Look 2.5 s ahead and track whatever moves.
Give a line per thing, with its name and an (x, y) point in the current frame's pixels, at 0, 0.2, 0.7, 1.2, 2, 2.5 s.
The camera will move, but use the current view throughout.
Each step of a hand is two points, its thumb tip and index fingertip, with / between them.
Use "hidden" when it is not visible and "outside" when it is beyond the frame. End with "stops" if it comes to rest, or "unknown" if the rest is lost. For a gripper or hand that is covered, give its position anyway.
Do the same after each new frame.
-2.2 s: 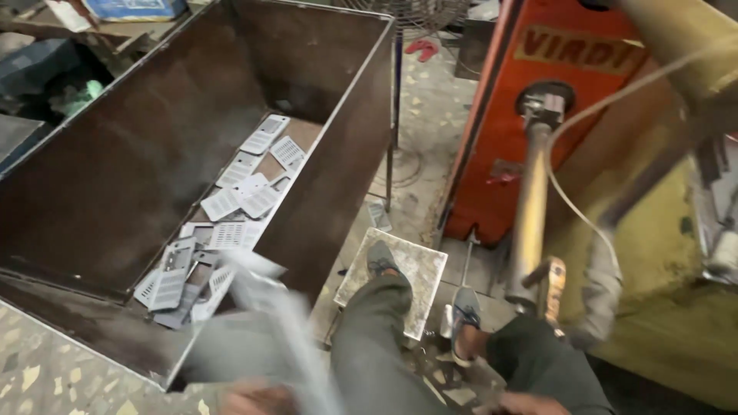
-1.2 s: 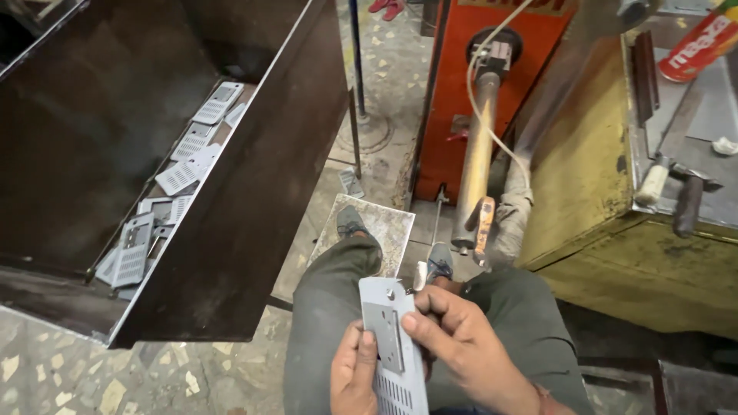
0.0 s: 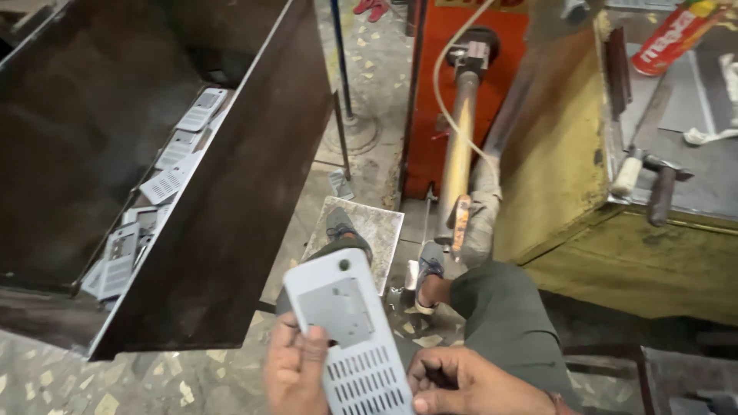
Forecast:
grey vented metal end panel: (349, 344) (332, 341) (331, 349) (380, 323) (387, 327) (389, 325)
left hand: (317, 329)/(317, 309) (297, 329)/(310, 310) (313, 373)/(364, 315) (376, 306)/(398, 288) (377, 295)/(399, 295) (377, 294)/(401, 295)
right hand: (418, 403)/(414, 396) (437, 392)/(438, 388) (483, 370)/(486, 366) (485, 377)/(487, 353) (501, 277)/(455, 282) (511, 275)/(453, 285)

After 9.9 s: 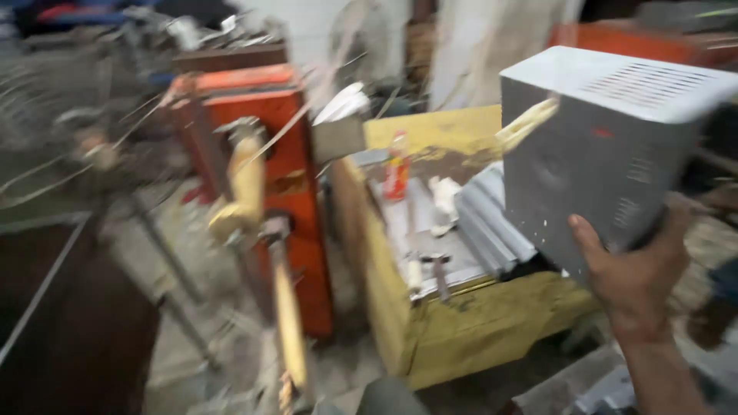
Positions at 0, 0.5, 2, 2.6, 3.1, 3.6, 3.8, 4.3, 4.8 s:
grey vented metal end panel: hidden outside outside outside (260, 400) (253, 387) (266, 394) (301, 411) outside
grey metal casing with circular embossing: (600, 161) (348, 358) (363, 384) (327, 348) (320, 332) (322, 317) (324, 320) (314, 349) (324, 315)
right hand: (574, 225)/(631, 199) (380, 353)/(368, 346) outside/(372, 400) (342, 393)/(343, 376) (335, 368)/(327, 362) (334, 366)/(329, 356) (328, 364)/(323, 351) (339, 364)/(329, 343) (363, 296)/(355, 301)

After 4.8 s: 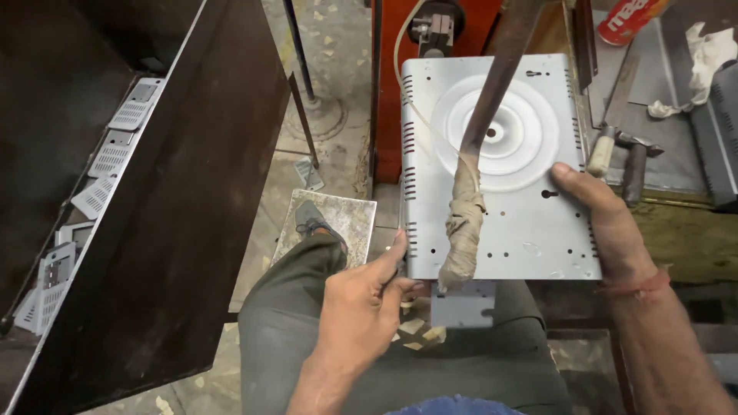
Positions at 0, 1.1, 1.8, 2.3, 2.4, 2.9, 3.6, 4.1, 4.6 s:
grey vented metal end panel: (464, 302) hidden hidden hidden (371, 287) (371, 285) (361, 275) (415, 271) (416, 266)
grey metal casing with circular embossing: (498, 171) (482, 164) (462, 173) (432, 174) (418, 175) (405, 196) (440, 266) (534, 254) (528, 244)
left hand: (396, 280)/(404, 230) (398, 286)/(408, 244) (365, 284)/(369, 240) (329, 269)/(329, 228) (315, 267)/(314, 223) (321, 251)/(313, 225) (426, 274)/(385, 200) (439, 304)/(422, 221) (439, 302)/(426, 221)
right hand: (561, 169)/(531, 169) (545, 168)/(518, 166) (524, 184)/(496, 179) (498, 185)/(476, 188) (489, 191)/(470, 187) (474, 219)/(454, 218) (452, 292)/(459, 232) (481, 313)/(468, 249) (490, 303)/(466, 245)

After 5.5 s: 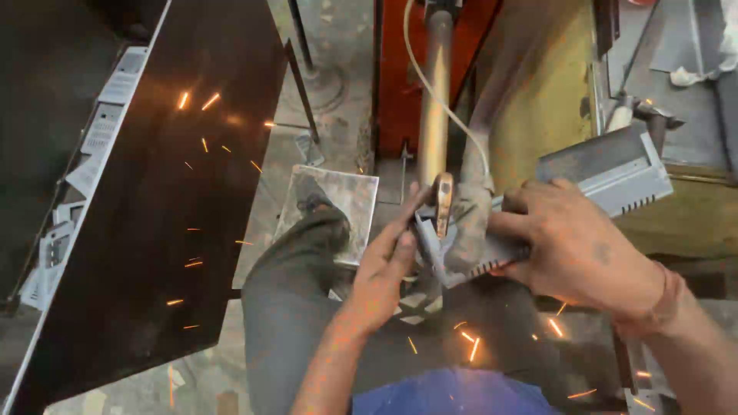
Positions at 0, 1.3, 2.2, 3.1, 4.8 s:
grey vented metal end panel: (429, 244) (477, 317) hidden hidden hidden
grey metal casing with circular embossing: (548, 213) (360, 291) (346, 196) (342, 236) hidden
left hand: (411, 241)/(420, 198) (427, 297)/(417, 290) (421, 219)/(407, 208) (409, 244)/(396, 235) unknown
right hand: (498, 274)/(480, 225) (471, 354)/(469, 277) (457, 260)/(461, 221) (458, 268)/(462, 232) unknown

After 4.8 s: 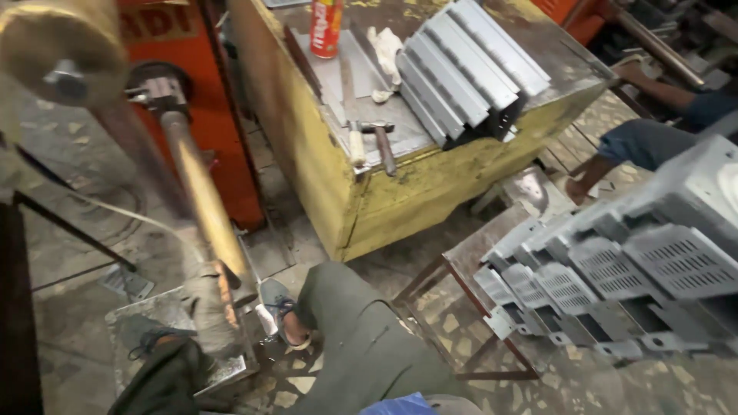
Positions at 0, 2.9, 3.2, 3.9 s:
grey metal casing with circular embossing: (498, 48) hidden (251, 208) (226, 297)

